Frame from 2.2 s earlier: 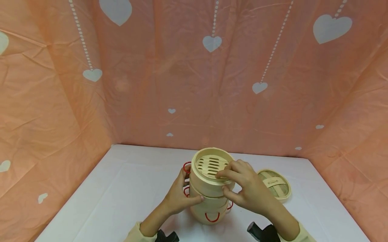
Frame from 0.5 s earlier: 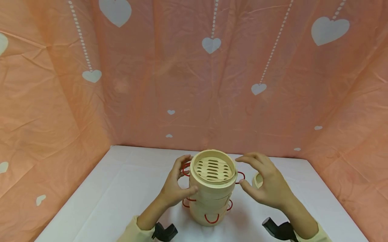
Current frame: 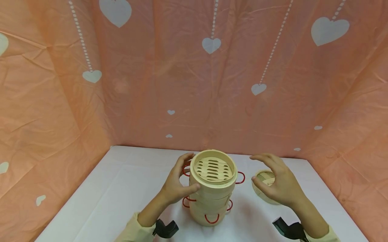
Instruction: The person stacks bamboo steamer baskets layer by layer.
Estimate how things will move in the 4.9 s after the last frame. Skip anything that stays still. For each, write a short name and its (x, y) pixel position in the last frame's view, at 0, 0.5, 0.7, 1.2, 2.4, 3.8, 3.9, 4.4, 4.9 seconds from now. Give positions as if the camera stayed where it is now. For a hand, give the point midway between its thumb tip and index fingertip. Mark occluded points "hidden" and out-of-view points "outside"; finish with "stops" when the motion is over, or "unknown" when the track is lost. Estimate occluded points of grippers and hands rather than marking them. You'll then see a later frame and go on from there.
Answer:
right hand: (250, 169) (255, 169) (257, 171) (260, 177) (260, 189) (262, 196) stops

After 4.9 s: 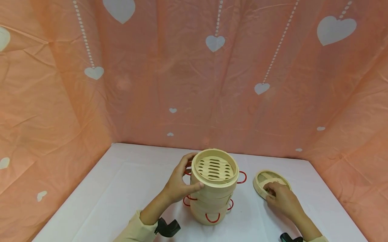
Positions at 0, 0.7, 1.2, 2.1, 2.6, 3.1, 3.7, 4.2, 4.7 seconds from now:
bamboo steamer lid: (272, 186) (273, 183) (274, 177) (271, 166) (268, 160) (261, 154) (247, 149) (235, 152) (224, 157)
right hand: (264, 194) (267, 189) (270, 183) (270, 174) (267, 170) (263, 166) (250, 163) (240, 166) (230, 172)

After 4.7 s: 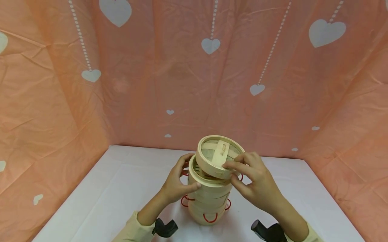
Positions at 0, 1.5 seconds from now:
bamboo steamer lid: (220, 157) (213, 163)
right hand: (226, 171) (217, 180)

